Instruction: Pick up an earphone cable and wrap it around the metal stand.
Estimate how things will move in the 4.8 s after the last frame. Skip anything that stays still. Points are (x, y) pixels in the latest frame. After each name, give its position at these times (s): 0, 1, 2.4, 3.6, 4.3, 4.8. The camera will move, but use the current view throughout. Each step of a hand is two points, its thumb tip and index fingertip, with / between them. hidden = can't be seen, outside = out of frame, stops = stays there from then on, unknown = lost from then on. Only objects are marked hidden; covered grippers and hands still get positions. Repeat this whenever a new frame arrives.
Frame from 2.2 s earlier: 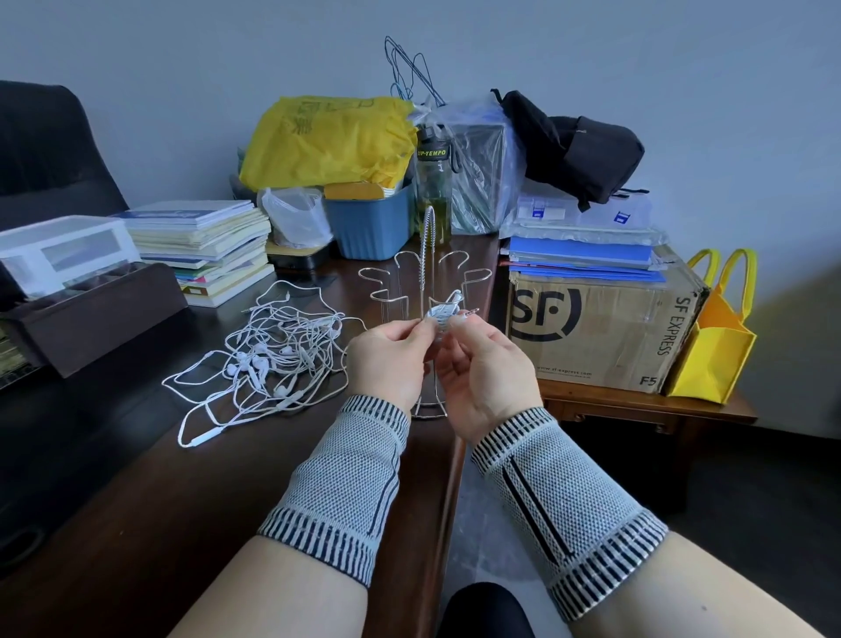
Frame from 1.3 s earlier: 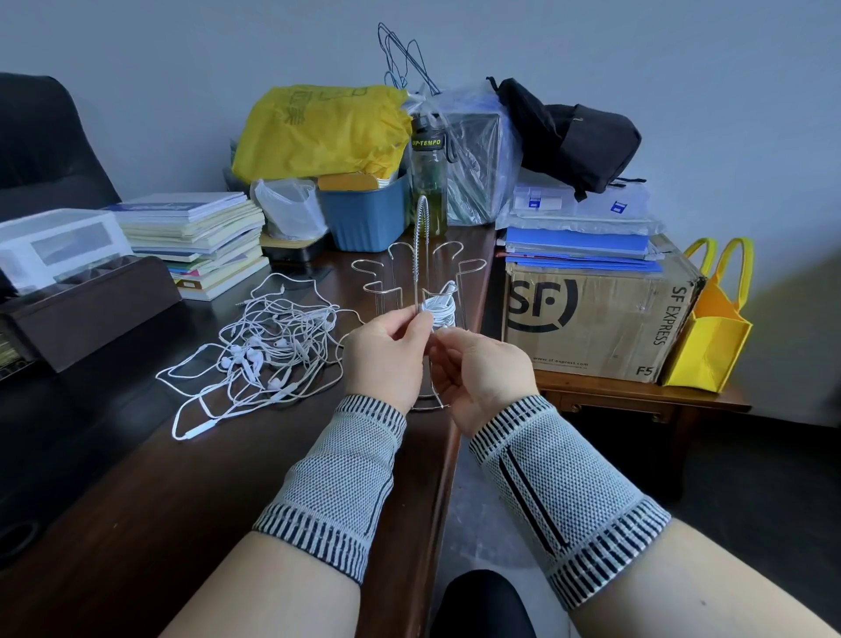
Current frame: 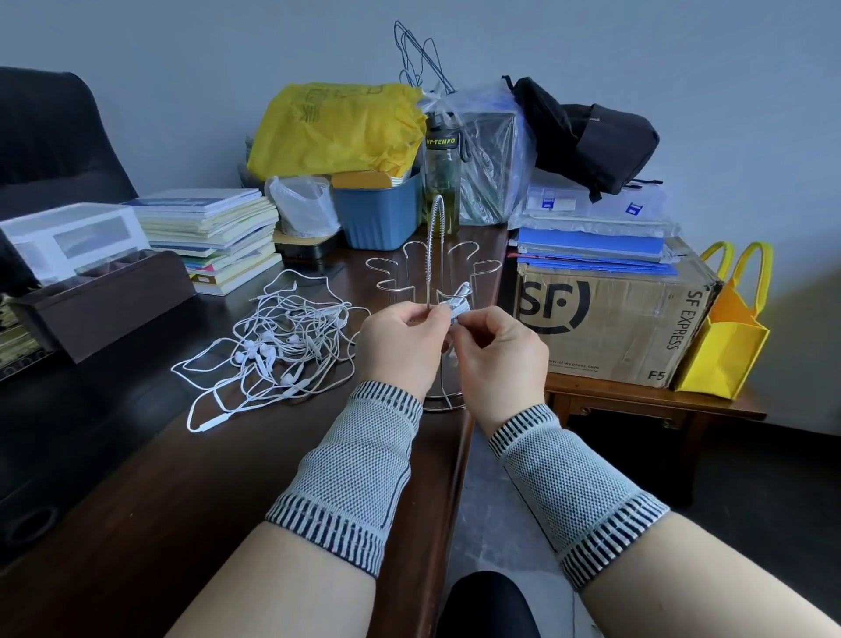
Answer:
right hand: (455, 320)/(452, 323) (461, 321)/(463, 311) (463, 327)/(472, 319) (456, 325)/(469, 309) (467, 322)/(468, 318) (486, 293)/(480, 321)

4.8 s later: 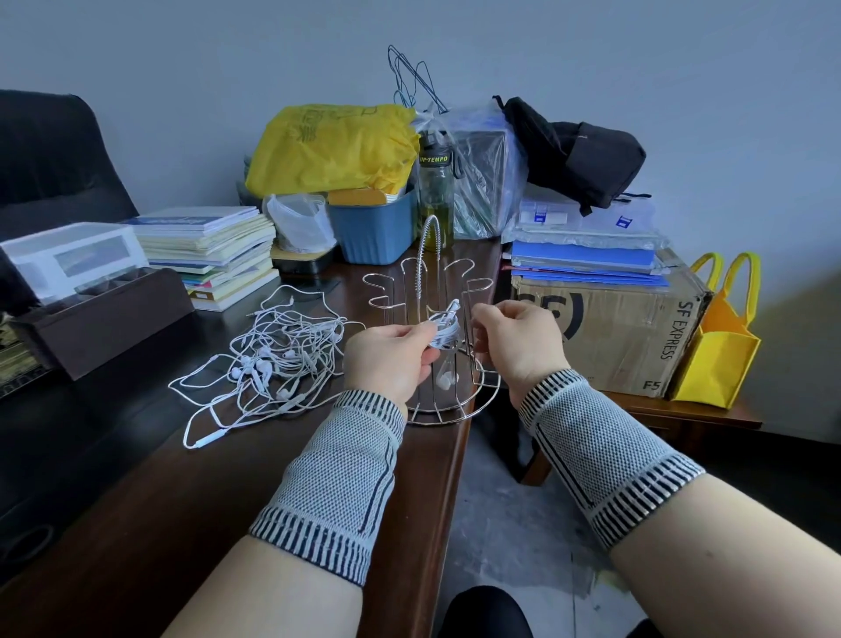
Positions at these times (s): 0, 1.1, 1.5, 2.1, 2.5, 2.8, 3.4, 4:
left hand: (431, 319)/(430, 328) (442, 326)/(444, 333) (425, 305)/(442, 332) (434, 293)/(438, 326) (431, 294)/(437, 315) (425, 294)/(436, 323) (439, 297)/(449, 314) (391, 311)/(423, 335)
right hand: (476, 309)/(470, 336) (450, 312)/(451, 327) (477, 291)/(461, 330) (446, 298)/(451, 325) (447, 299)/(448, 312) (450, 293)/(452, 315) (443, 294)/(446, 314) (478, 284)/(459, 316)

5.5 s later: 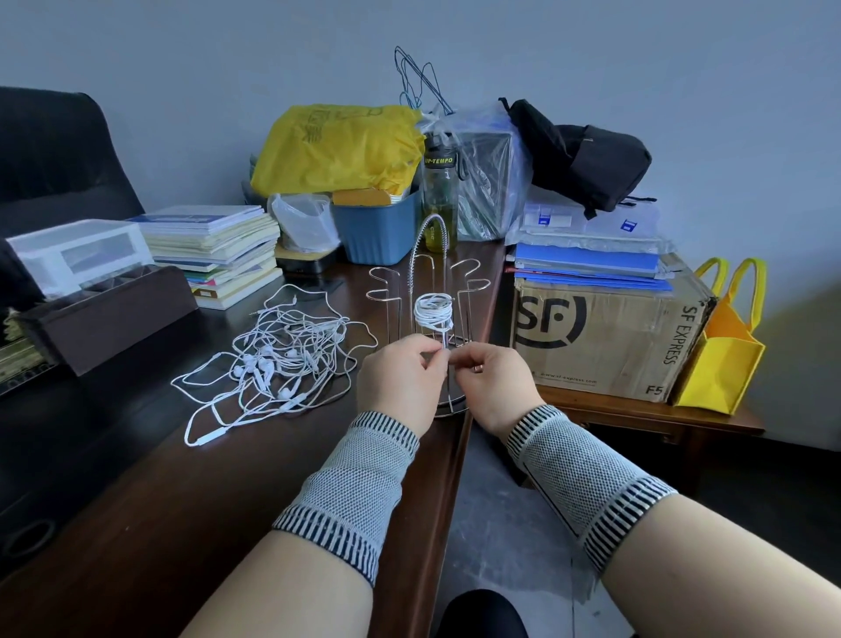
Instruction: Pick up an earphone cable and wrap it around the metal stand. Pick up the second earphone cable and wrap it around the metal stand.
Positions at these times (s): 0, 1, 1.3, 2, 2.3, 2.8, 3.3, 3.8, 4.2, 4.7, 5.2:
white wired earphones: (434, 314) (433, 312) (432, 313) (398, 284) stops
white wired earphones: hidden hidden hidden hidden hidden hidden hidden hidden hidden (304, 385) (270, 336)
metal wire stand: (430, 321) (430, 321) (430, 321) (430, 321) (427, 325) (424, 304) (444, 301) (437, 295) stops
left hand: (444, 343)/(447, 349) (449, 345)/(458, 371) (437, 352)/(452, 359) (380, 347)/(404, 371) (377, 354)/(390, 371) (384, 368)/(395, 363) (396, 372)/(395, 359) (386, 367)/(405, 345) (251, 375)/(261, 399) (312, 380)/(309, 381) (256, 340)/(262, 338)
right hand: (460, 366)/(440, 363) (452, 368)/(459, 361) (438, 368)/(449, 367) (472, 391)/(466, 385) (447, 403)/(459, 395) (406, 379)/(438, 375) (430, 374)/(432, 369) (421, 371)/(416, 372) (350, 375)/(331, 372) (324, 382)/(329, 383) (336, 356)/(342, 326)

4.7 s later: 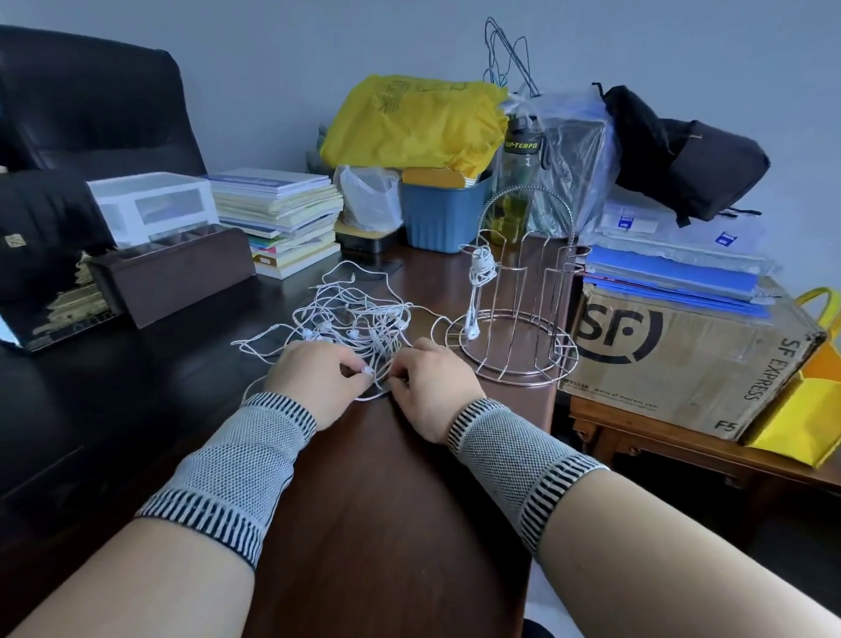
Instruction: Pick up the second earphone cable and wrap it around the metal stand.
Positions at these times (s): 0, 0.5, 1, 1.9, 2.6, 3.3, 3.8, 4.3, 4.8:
white wired earphones: (364, 371) (341, 314) (433, 333) (456, 355) (476, 378) (522, 282) (546, 213) (556, 221) (552, 196)
left hand: (374, 367)/(369, 367) (325, 317)/(334, 315) (367, 326)/(388, 322) (357, 315)/(363, 343) (411, 333)/(416, 340) (568, 273)/(578, 271) (506, 202)/(506, 211) (497, 254)/(511, 271) (507, 166)/(508, 185)
right hand: (388, 371)/(391, 373) (408, 346)/(415, 313) (492, 313)/(457, 336) (570, 351)/(571, 376) (613, 393)/(606, 405) (537, 306)/(514, 270) (597, 235)/(604, 248) (608, 159)/(601, 178) (607, 212)/(601, 213)

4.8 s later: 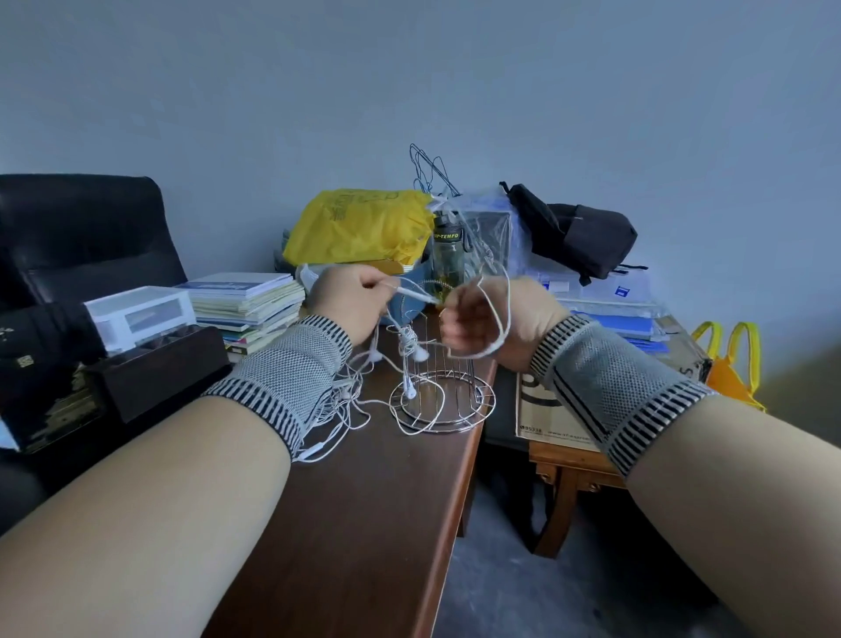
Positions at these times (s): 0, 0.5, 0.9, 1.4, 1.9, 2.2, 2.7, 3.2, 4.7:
white wired earphones: (424, 296) (427, 288) (429, 295) (432, 327) (390, 427) (401, 427) (400, 425) (388, 424) (391, 438)
left hand: (398, 277)/(401, 289) (388, 281)/(388, 291) (414, 277)/(408, 282) (373, 272)/(378, 274) (396, 282)/(405, 281) (416, 304)/(424, 300) (411, 295)/(418, 292) (415, 312)/(413, 319) (422, 327)/(410, 335)
right hand: (457, 305)/(446, 309) (468, 327)/(454, 321) (453, 316)/(443, 310) (467, 355)/(456, 360) (482, 353)/(467, 349) (437, 288)/(423, 297) (437, 310)/(438, 313) (445, 308)/(447, 310) (464, 331)/(449, 332)

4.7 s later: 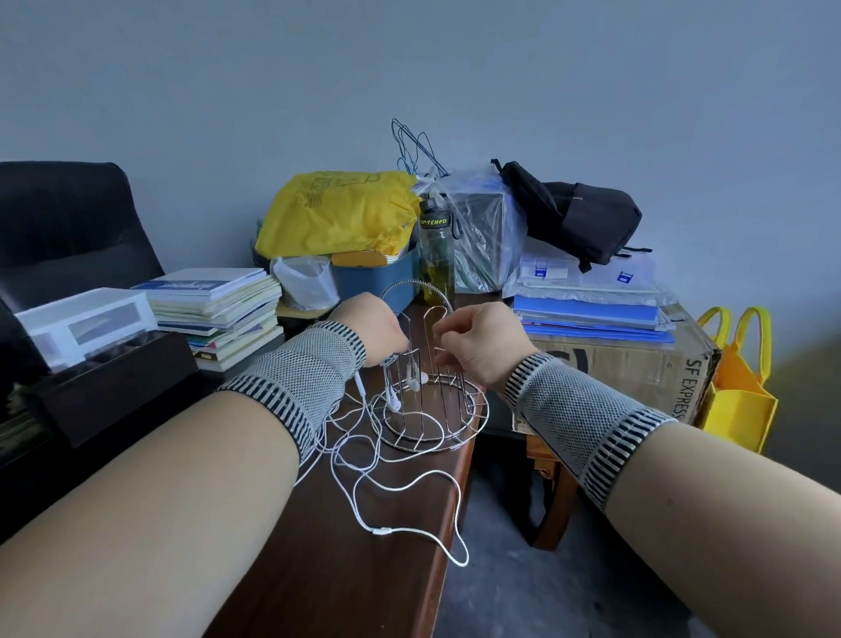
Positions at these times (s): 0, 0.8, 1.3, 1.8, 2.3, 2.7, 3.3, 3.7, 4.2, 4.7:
white wired earphones: (368, 467) (370, 462) (356, 462) (348, 451) (349, 407) (344, 392) (335, 427) (348, 395) (343, 438) (351, 408)
left hand: (402, 335)/(390, 343) (394, 334)/(398, 342) (379, 365)/(374, 388) (357, 379)/(365, 398) (346, 386)/(340, 401) (319, 398)/(301, 414) (361, 391)/(359, 408) (308, 385)/(301, 397) (368, 383)/(360, 396) (270, 348)/(262, 358)
right hand: (449, 340)/(432, 342) (405, 341)/(397, 349) (422, 333)/(420, 342) (438, 337)/(430, 308) (400, 384)/(400, 386) (415, 383)/(411, 390) (355, 413)/(357, 341) (396, 397)/(424, 423) (353, 396)/(344, 370) (412, 404)/(429, 424)

